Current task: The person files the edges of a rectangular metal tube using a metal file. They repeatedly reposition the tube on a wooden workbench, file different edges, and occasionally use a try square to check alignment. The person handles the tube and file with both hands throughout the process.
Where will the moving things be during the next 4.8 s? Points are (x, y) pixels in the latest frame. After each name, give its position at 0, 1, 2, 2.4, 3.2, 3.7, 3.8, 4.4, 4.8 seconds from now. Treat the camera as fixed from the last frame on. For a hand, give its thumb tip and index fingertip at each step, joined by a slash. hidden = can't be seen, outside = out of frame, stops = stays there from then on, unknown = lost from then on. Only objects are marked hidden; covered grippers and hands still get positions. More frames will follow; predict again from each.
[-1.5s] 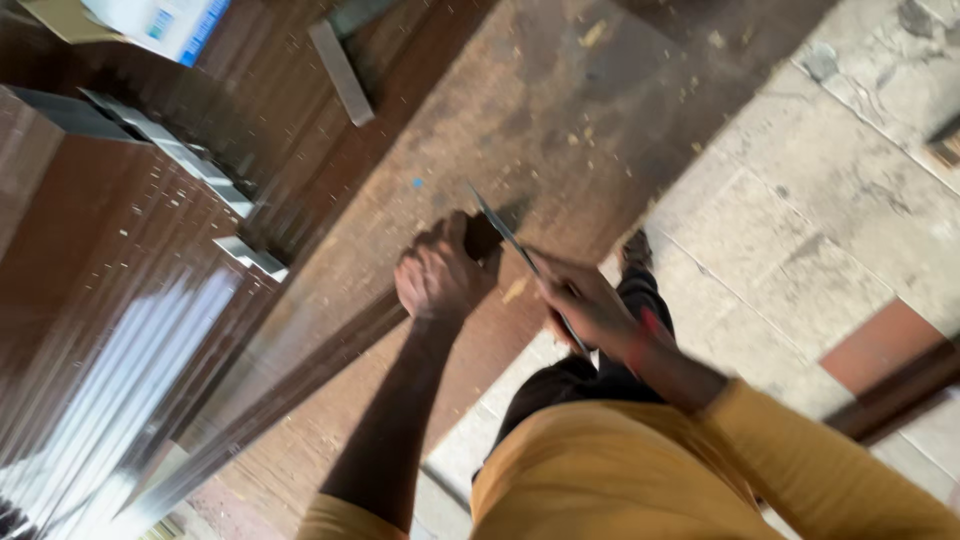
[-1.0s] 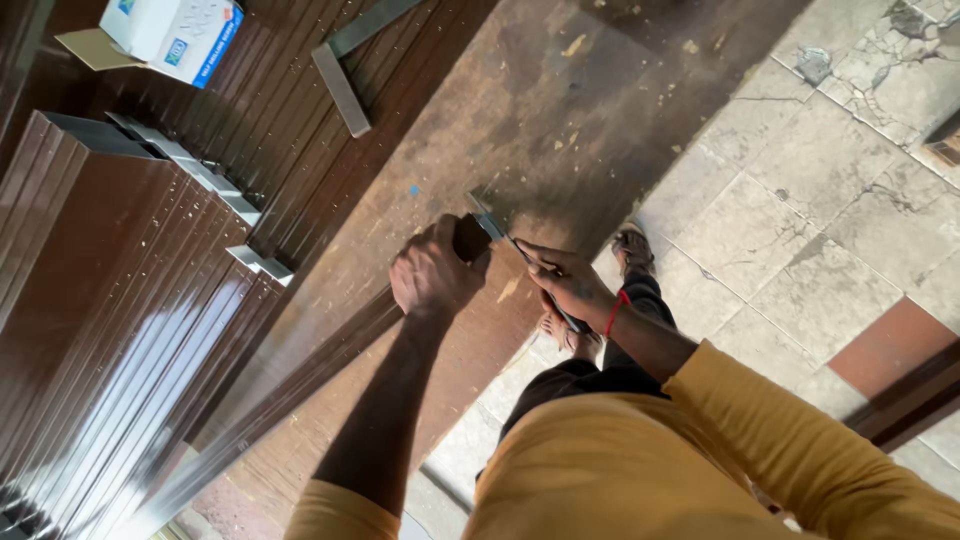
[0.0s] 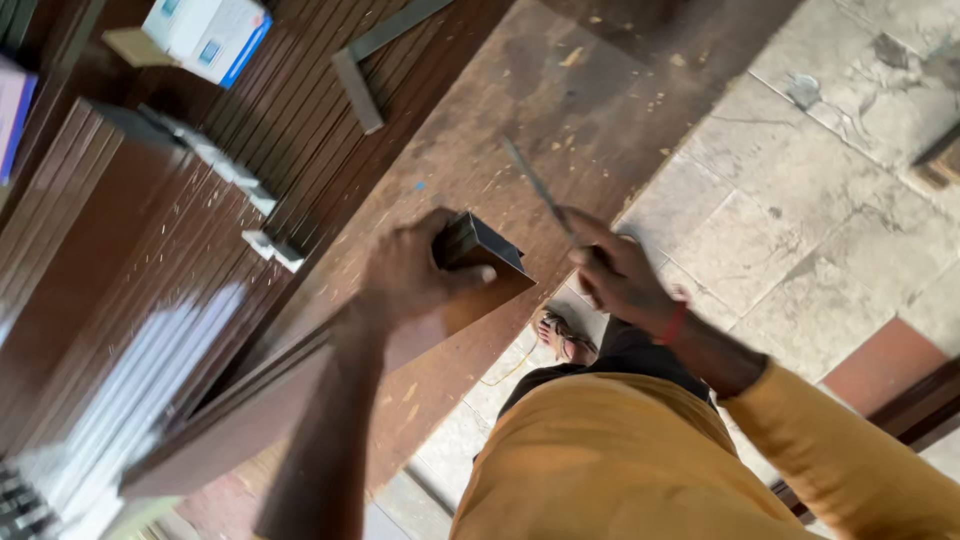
brown rectangular metal tube: (322, 368) (320, 420) (317, 367) (325, 380) (322, 366) (318, 367) (316, 372) (311, 381) (327, 374)
metal file with black and yellow handle: (561, 219) (430, 248) (491, 222) (469, 227) (456, 207) (502, 198) (480, 205) (471, 243) (466, 258)
left hand: (490, 281)/(459, 238) (399, 440)/(378, 359) (374, 359)/(352, 300) (381, 362)/(362, 305) (362, 319)/(373, 291) (360, 314)/(374, 276) (361, 310)/(372, 280) (374, 334)/(378, 277) (392, 352)/(390, 297)
right hand: (575, 255)/(563, 212) (459, 302)/(463, 290) (541, 200)/(483, 221) (496, 206)/(458, 223) (496, 182)/(452, 211) (512, 181)/(471, 211) (498, 188)/(478, 205) (523, 212)/(476, 228) (497, 241)/(456, 258)

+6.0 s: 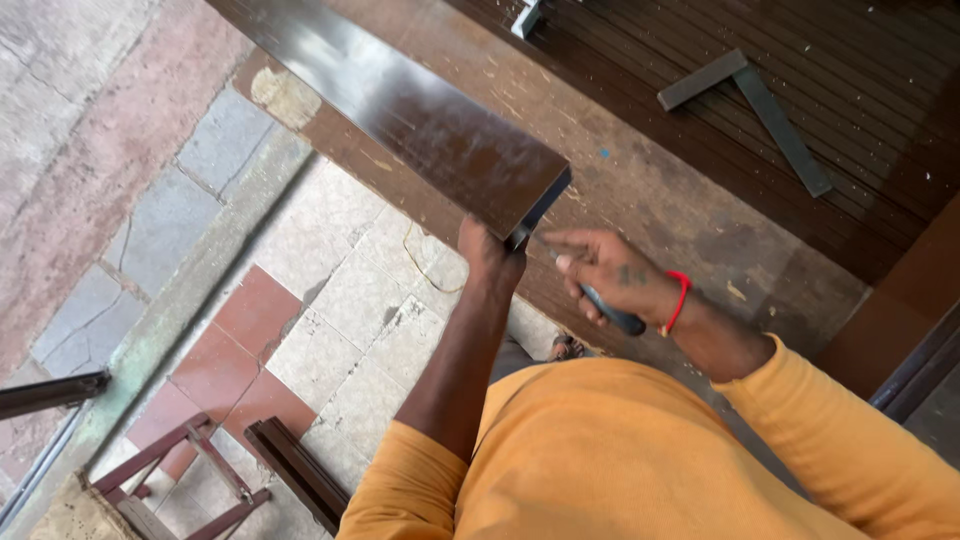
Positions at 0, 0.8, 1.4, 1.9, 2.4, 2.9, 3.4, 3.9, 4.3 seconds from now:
brown rectangular metal tube: (382, 102) (386, 83) (400, 97) (409, 99) (373, 123) (369, 137) (397, 115) (451, 92) (460, 88)
metal file with black and yellow handle: (573, 273) (552, 228) (609, 107) (624, 138) (639, 246) (584, 215) (619, 210) (683, 212) (680, 206)
left hand: (483, 193)/(491, 180) (488, 166)/(501, 169) (498, 185)/(505, 175) (452, 200)/(475, 190) (436, 175)/(468, 149) (446, 192)/(466, 170) (473, 159)/(507, 144) (544, 104)/(575, 90) (534, 95)/(561, 80)
right hand: (571, 271)/(552, 239) (586, 278)/(565, 230) (610, 162)/(614, 106) (574, 186)/(633, 101) (633, 303)/(646, 237) (600, 238)/(588, 201) (630, 252)/(623, 204) (686, 223)/(703, 173) (673, 234)/(704, 179)

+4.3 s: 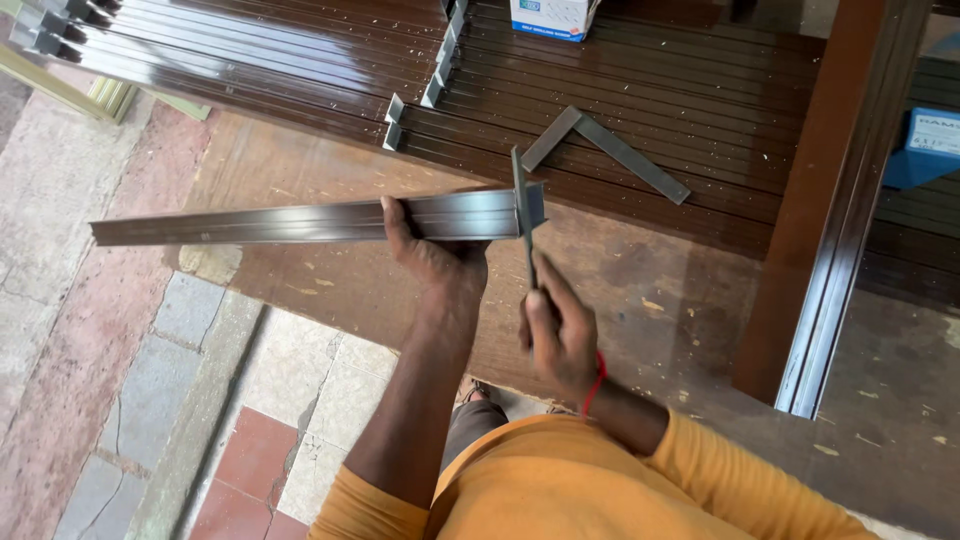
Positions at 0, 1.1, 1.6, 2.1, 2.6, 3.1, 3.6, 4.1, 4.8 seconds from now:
brown rectangular metal tube: (322, 222) (324, 254) (342, 264) (330, 258) (341, 248) (213, 174) (257, 133) (291, 214) (365, 233)
metal file with black and yellow handle: (530, 262) (606, 283) (573, 338) (571, 315) (597, 291) (621, 269) (630, 303) (584, 356) (559, 325)
left hand: (385, 209)/(414, 184) (527, 329)/(518, 257) (530, 327)/(522, 297) (531, 317)/(526, 281) (306, 189)/(224, 231) (172, 129)/(151, 136) (219, 146)/(239, 112) (308, 228)/(341, 211) (539, 309)/(553, 270)
right hand: (534, 287)/(539, 235) (606, 329)/(618, 288) (586, 353)/(572, 338) (581, 324)/(567, 312) unknown

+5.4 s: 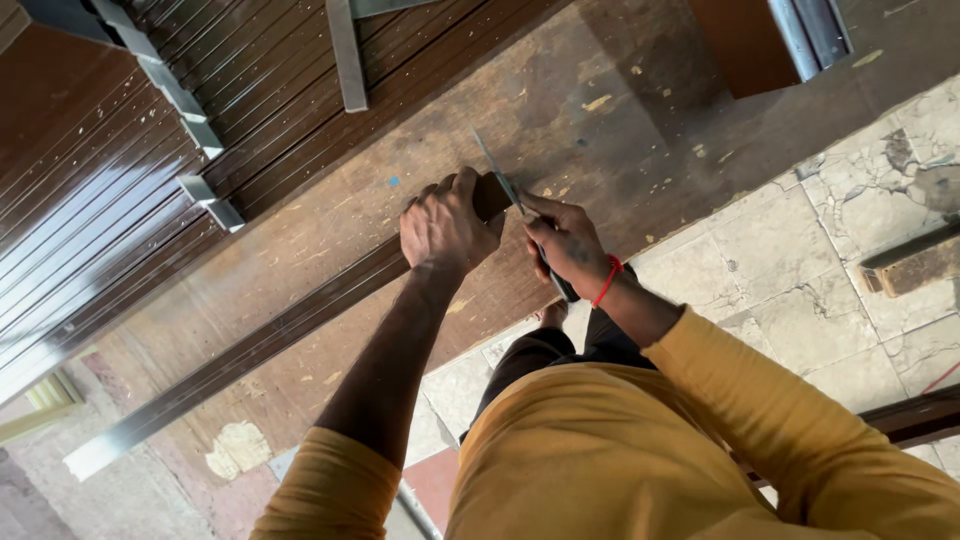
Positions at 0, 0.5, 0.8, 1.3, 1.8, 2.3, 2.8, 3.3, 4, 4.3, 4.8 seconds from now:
brown rectangular metal tube: (293, 322) (296, 323) (295, 323) (297, 323) (297, 329) (313, 360) (306, 378) (273, 375) (277, 371) (267, 378) (283, 381)
metal file with black and yellow handle: (522, 214) (530, 241) (530, 238) (526, 228) (534, 245) (555, 190) (534, 153) (568, 61) (595, 254) (547, 255) (530, 240)
left hand: (494, 216)/(468, 191) (492, 216)/(467, 192) (495, 214)/(468, 197) (490, 216)/(464, 197) (491, 226)/(466, 195) (498, 266)/(482, 235) (498, 266)/(482, 243) (455, 263)/(442, 233) (456, 271)/(440, 229) (447, 262)/(425, 234) (483, 274)/(463, 240)
right hand: (533, 234)/(519, 196) (533, 242)/(517, 209) (535, 241)/(521, 212) (535, 239)/(526, 210) (540, 253)/(528, 216) (535, 242)/(545, 168) (520, 221)/(518, 162) (550, 123)/(549, 103) (648, 269)/(592, 245) (579, 254)/(527, 247) (583, 239)/(539, 238)

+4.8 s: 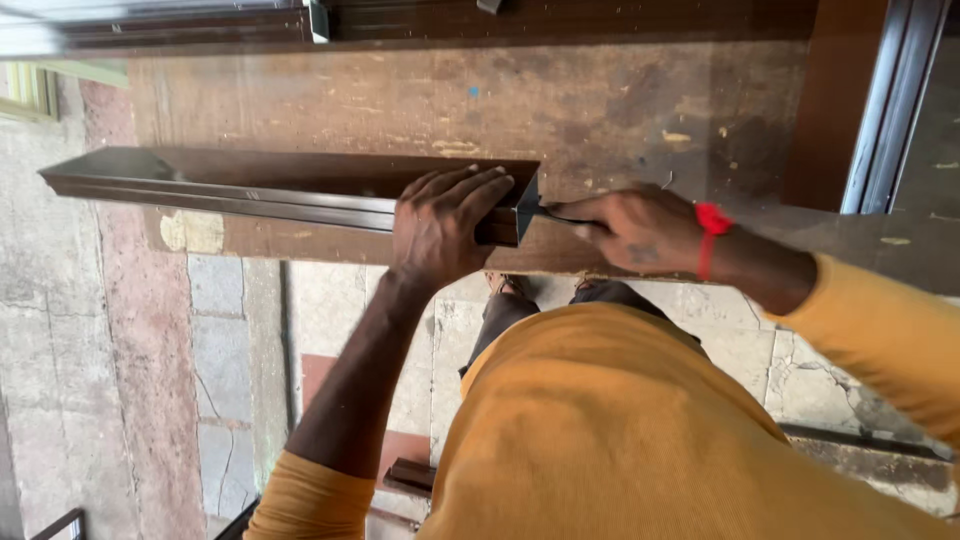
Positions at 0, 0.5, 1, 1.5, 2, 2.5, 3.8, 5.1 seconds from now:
brown rectangular metal tube: (294, 189) (286, 186) (274, 185) (284, 194) (265, 158) (273, 160) (277, 171) (288, 174)
metal file with black and yellow handle: (555, 214) (580, 208) (594, 218) (553, 200) (616, 200) (605, 213) (551, 193) (585, 228)
left hand: (502, 216)/(505, 177) (483, 214)/(492, 175) (458, 210)/(465, 173) (468, 228)/(484, 183) (451, 222)/(460, 158) (474, 202)/(481, 148) (469, 217)/(454, 175) (468, 217)/(450, 179)
right hand: (596, 240)/(562, 218) (603, 229)/(576, 208) (623, 240)/(595, 216) (575, 229)/(552, 212) (654, 239)/(632, 194) (637, 242)/(611, 201) (574, 203)/(578, 198) (598, 233)/(602, 225)

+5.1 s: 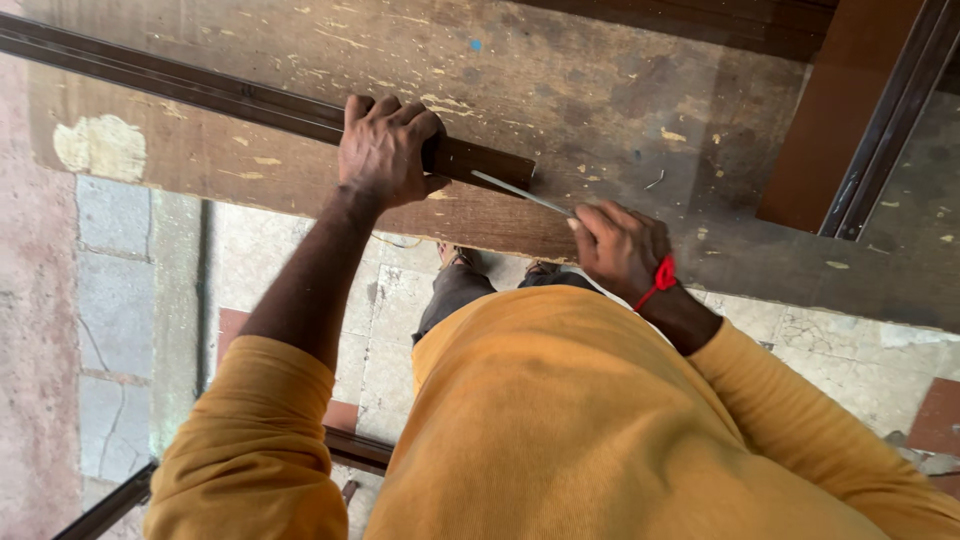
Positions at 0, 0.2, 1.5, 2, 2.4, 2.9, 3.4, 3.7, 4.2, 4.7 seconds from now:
brown rectangular metal tube: (240, 99) (242, 99) (253, 105) (266, 110) (275, 113) (299, 86) (308, 87) (303, 88) (291, 85) (294, 83)
metal file with black and yellow handle: (567, 212) (545, 191) (556, 216) (572, 233) (585, 250) (538, 179) (545, 183) (542, 188) (544, 186) (540, 179)
left hand: (443, 182)/(428, 139) (444, 180)/(431, 139) (515, 193)/(504, 162) (521, 194)/(507, 176) (511, 200)/(504, 172) (526, 156)/(528, 123) (529, 161)/(521, 130) (527, 161)/(515, 132) (524, 158)/(514, 131) (530, 164)/(524, 132)
right hand: (580, 218)/(584, 211) (568, 205)/(569, 196) (559, 231)/(549, 213) (571, 241)/(566, 232) (592, 264)/(587, 246) (527, 218)/(550, 185) (526, 223)/(553, 190) (527, 224)/(553, 185) (528, 216)/(557, 174) (525, 211)/(550, 181)

